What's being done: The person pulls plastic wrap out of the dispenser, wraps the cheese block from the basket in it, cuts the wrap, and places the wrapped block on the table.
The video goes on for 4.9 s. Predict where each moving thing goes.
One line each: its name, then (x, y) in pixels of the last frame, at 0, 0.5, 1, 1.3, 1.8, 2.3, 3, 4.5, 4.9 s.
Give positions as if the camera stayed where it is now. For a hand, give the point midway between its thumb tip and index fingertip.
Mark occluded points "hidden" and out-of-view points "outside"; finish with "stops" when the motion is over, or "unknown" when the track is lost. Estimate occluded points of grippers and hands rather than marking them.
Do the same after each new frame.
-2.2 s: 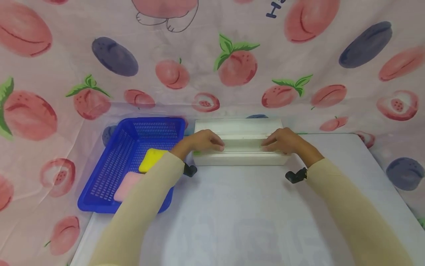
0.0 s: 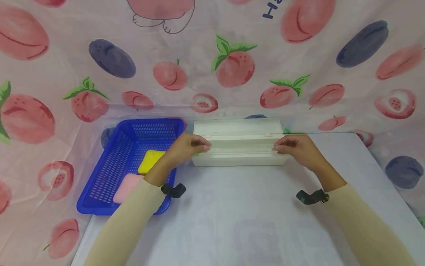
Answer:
clear plastic wrap sheet: (242, 148) (243, 151) (244, 149) (244, 150) (244, 153) (245, 158) (247, 168) (251, 190) (248, 205)
left hand: (210, 147) (209, 156) (209, 150) (208, 151) (205, 157) (204, 167) (202, 183) (200, 232) (207, 258)
right hand: (275, 147) (280, 151) (284, 150) (287, 149) (292, 156) (296, 164) (302, 177) (328, 225) (303, 251)

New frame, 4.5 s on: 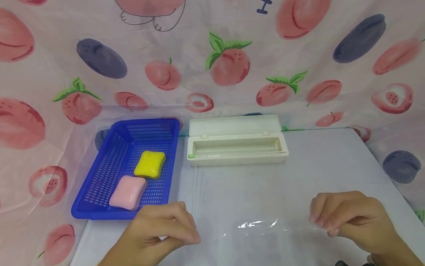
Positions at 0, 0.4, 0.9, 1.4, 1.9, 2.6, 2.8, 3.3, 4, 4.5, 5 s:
clear plastic wrap sheet: (247, 194) (245, 206) (242, 207) (242, 208) stops
left hand: (195, 238) (204, 261) (216, 262) (220, 260) (227, 231) unknown
right hand: (326, 227) (301, 251) (281, 253) (283, 215) (271, 222) stops

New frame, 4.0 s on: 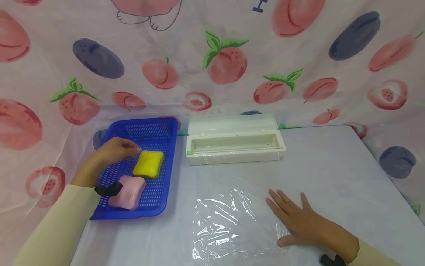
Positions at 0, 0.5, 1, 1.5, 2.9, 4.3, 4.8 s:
yellow cheese block: (149, 164) (149, 164) (142, 160) (179, 171) (250, 219) stops
left hand: (142, 150) (142, 161) (136, 155) (172, 160) (252, 208) (235, 220) (212, 263)

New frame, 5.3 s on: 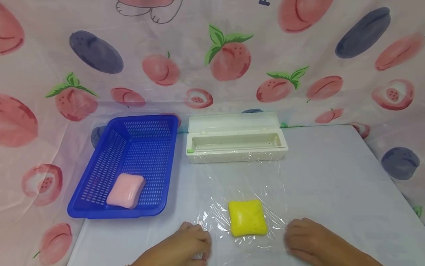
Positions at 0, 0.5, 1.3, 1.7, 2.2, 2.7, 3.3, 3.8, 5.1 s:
yellow cheese block: (248, 218) (248, 218) (248, 218) (248, 218) (245, 217) (246, 217) (245, 214) (246, 206) (243, 185)
clear plastic wrap sheet: (242, 208) (241, 197) (240, 198) (240, 198) (240, 198) (240, 198) (240, 195) (240, 188) (241, 180)
left hand: (208, 260) (203, 236) (202, 222) (220, 219) (240, 238) (240, 229) (240, 222) (239, 207) (235, 177)
right hand: (285, 250) (287, 237) (279, 223) (266, 224) (258, 237) (256, 232) (253, 219) (254, 204) (251, 178)

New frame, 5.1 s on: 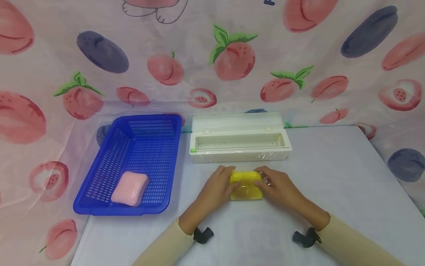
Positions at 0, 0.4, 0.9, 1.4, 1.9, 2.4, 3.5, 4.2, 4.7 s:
yellow cheese block: (246, 185) (247, 179) (244, 172) stops
clear plastic wrap sheet: (244, 180) (244, 174) (243, 172) (242, 172) (241, 171) stops
green slide cutter: (193, 150) (193, 150) (193, 150) (193, 150) (193, 150) (193, 150) (193, 149) (201, 150) (212, 149)
left hand: (238, 176) (239, 180) (244, 188) (241, 186) (240, 182) (203, 159) (198, 153) stops
right hand: (254, 178) (253, 177) (250, 185) (247, 182) (246, 181) (242, 160) (199, 150) (205, 148) (215, 148)

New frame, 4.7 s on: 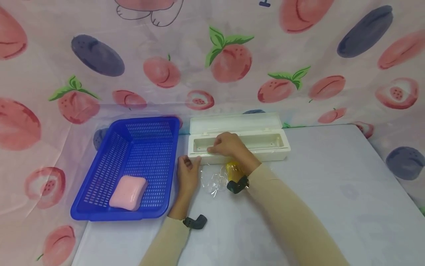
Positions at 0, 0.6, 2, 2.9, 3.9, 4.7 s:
yellow cheese block: (240, 173) (240, 173) (240, 173) (240, 173) (252, 177) (249, 194)
clear plastic wrap sheet: (233, 174) (233, 174) (233, 174) (233, 174) (252, 178) (249, 200)
green slide cutter: (210, 151) (232, 150) (280, 146) (283, 147) stops
left hand: (196, 156) (196, 157) (196, 156) (206, 154) (248, 186) (237, 193)
right hand: (213, 149) (236, 148) (286, 145) (284, 154) (257, 186) (257, 193)

